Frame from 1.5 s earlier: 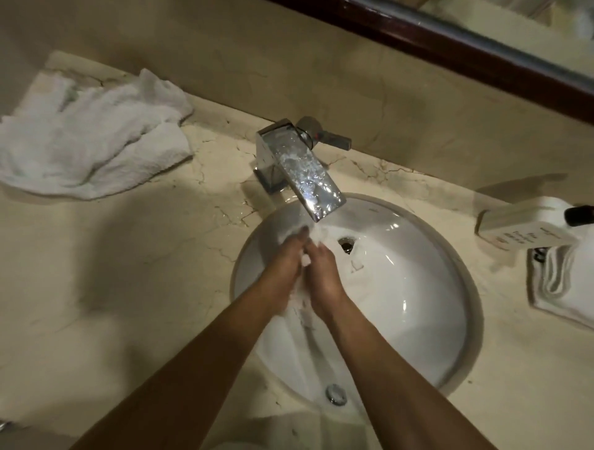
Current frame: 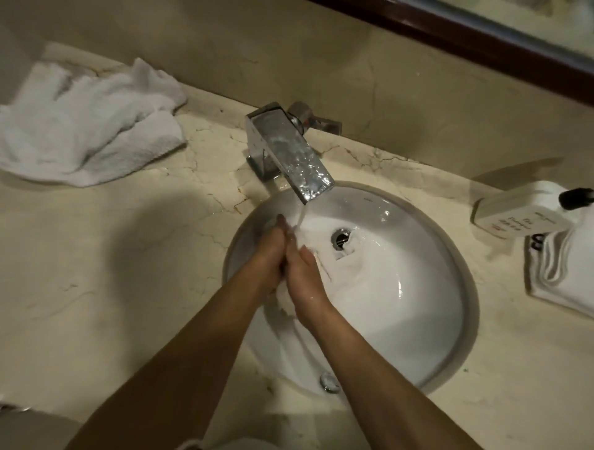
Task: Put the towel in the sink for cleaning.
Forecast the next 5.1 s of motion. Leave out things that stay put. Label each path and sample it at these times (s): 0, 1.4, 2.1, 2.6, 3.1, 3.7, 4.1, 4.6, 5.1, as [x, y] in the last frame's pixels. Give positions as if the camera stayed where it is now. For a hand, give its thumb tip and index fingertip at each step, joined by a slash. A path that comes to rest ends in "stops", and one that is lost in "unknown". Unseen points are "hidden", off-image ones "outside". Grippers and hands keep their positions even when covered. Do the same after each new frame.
white towel with black flower emblem: [295, 271] [309, 273] [298, 274] [299, 259] [302, 274] [295, 285] [293, 265] [303, 279] [306, 259]
left hand: [291, 224]/[301, 238] [278, 236]/[297, 251] [293, 224]/[292, 236] [288, 247]/[292, 244] [292, 241]/[306, 253] [288, 216]/[294, 223] [290, 224]/[297, 227] [292, 268]/[300, 279] [269, 241]/[270, 232]
right hand: [289, 231]/[277, 240] [351, 250]/[327, 249] [305, 215]/[294, 224] [327, 241]/[309, 241] [317, 254]/[304, 259] [298, 228]/[289, 231] [286, 218]/[276, 222] [331, 263]/[306, 260] [324, 245]/[305, 241]

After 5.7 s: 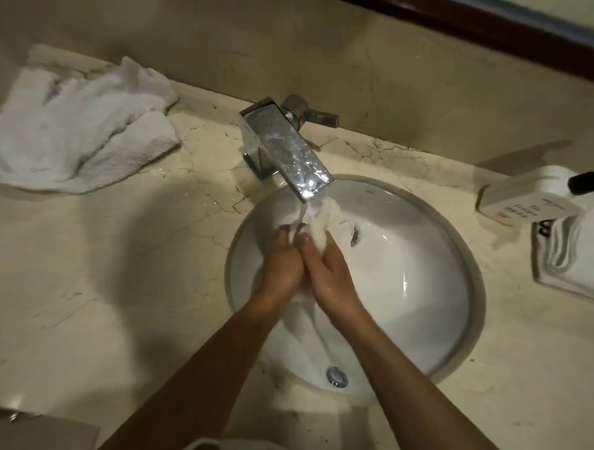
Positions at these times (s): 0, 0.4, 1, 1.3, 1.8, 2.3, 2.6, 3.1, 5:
white towel with black flower emblem: [314, 241] [299, 279] [300, 262] [321, 288] [297, 278] [284, 274] [285, 264] [311, 273] [322, 260]
left hand: [302, 223]/[302, 225] [298, 208]/[300, 215] [277, 209]/[282, 209] [274, 253]/[281, 256] [289, 220]/[294, 226] [276, 218]/[285, 226] [278, 206]/[287, 210] [309, 209]/[316, 220] [279, 235]/[278, 234]
right hand: [307, 234]/[295, 236] [306, 212]/[291, 223] [322, 248]/[314, 243] [371, 268]/[345, 288] [295, 211]/[287, 226] [287, 214]/[274, 226] [287, 199]/[274, 205] [318, 200]/[305, 209] [358, 228]/[342, 234]

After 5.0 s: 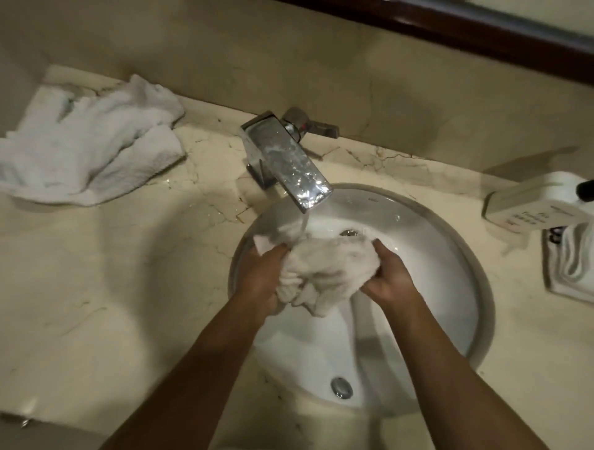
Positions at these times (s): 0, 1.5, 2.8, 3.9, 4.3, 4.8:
white towel with black flower emblem: [325, 269] [313, 285] [299, 266] [287, 286] [323, 266] [335, 305]
left hand: [282, 245]/[281, 243] [304, 239]/[315, 258] [289, 239]/[290, 236] [298, 224]/[313, 239] [291, 238]/[298, 231] [302, 281]/[314, 271]
right hand: [361, 237]/[345, 243] [309, 218]/[297, 235] [317, 225]/[311, 224] [298, 242]/[291, 242] [358, 258]/[348, 242] [370, 313]/[352, 286]

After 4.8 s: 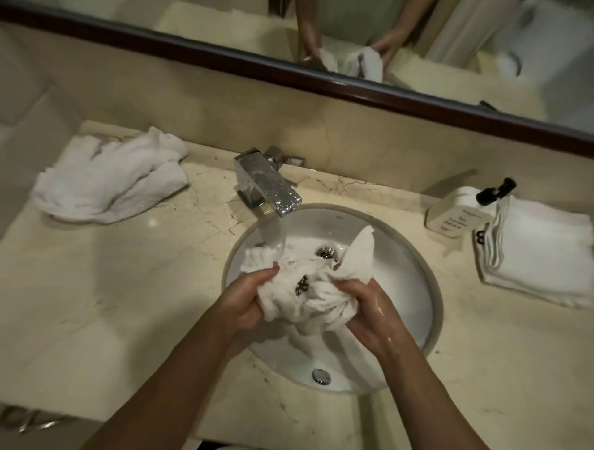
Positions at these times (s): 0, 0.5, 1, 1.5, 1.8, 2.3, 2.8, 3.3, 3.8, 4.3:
white towel with black flower emblem: [308, 289] [327, 227] [356, 195] [355, 233] [337, 245] [308, 285] [287, 281] [315, 283] [314, 284] [297, 294]
left hand: [282, 273]/[291, 267] [332, 215]/[331, 204] [372, 246]/[355, 219] [293, 282]/[289, 261] [322, 261]/[329, 242] [317, 285]/[328, 276] [231, 280]/[248, 261] [254, 262]/[252, 257] [257, 240]/[261, 243] [299, 251]/[286, 238]
right hand: [333, 287]/[320, 272] [313, 251]/[321, 211] [362, 123]/[367, 103] [519, 161]/[508, 150] [403, 276]/[397, 267] [325, 280]/[302, 274] [345, 275]/[325, 270] [362, 253]/[354, 248] [369, 261]/[357, 256] [298, 311]/[305, 311]

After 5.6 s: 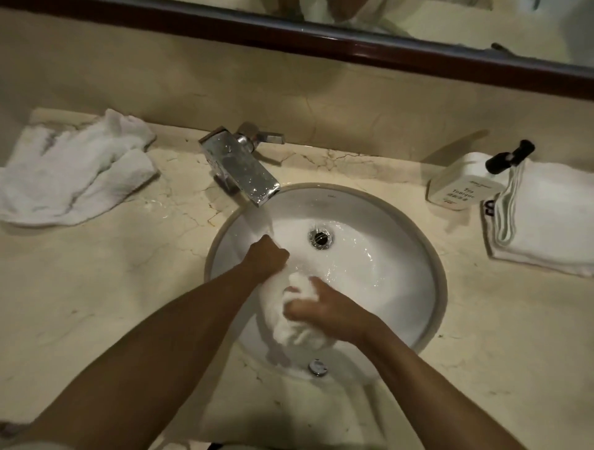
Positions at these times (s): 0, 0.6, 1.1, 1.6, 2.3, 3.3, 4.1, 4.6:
white towel with black flower emblem: [286, 299] [308, 291] [297, 303] [280, 301] [313, 268] [289, 260] [289, 257] [317, 223]
left hand: [287, 255]/[278, 255] [249, 254]/[257, 258] [271, 277]/[271, 281] [266, 269]/[259, 265] [307, 291]/[314, 265] [297, 253]/[291, 237] [225, 258]/[232, 267] [226, 267]/[150, 241]
right hand: [283, 308]/[296, 311] [361, 264]/[341, 264] [305, 278]/[303, 290] [256, 306]/[272, 313] [331, 210]/[307, 224] [281, 230]/[285, 231] [332, 208]/[334, 185] [482, 94]/[483, 107]

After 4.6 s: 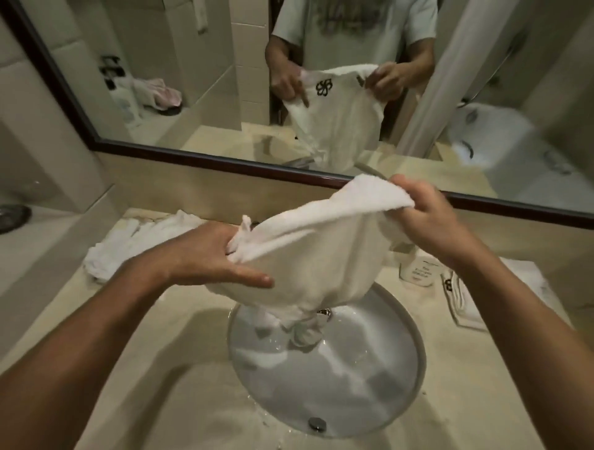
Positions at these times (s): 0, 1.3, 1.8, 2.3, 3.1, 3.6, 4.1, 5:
white towel with black flower emblem: [314, 255] [284, 319] [276, 324] [290, 330] [288, 325] [287, 320] [287, 324] [287, 313]
right hand: [378, 204]/[376, 208] [281, 276]/[269, 285] [258, 277]/[255, 288] [285, 284]/[273, 292] [279, 308]/[290, 321] [283, 291]/[283, 301] [277, 280]/[277, 286] [296, 290]/[283, 297]

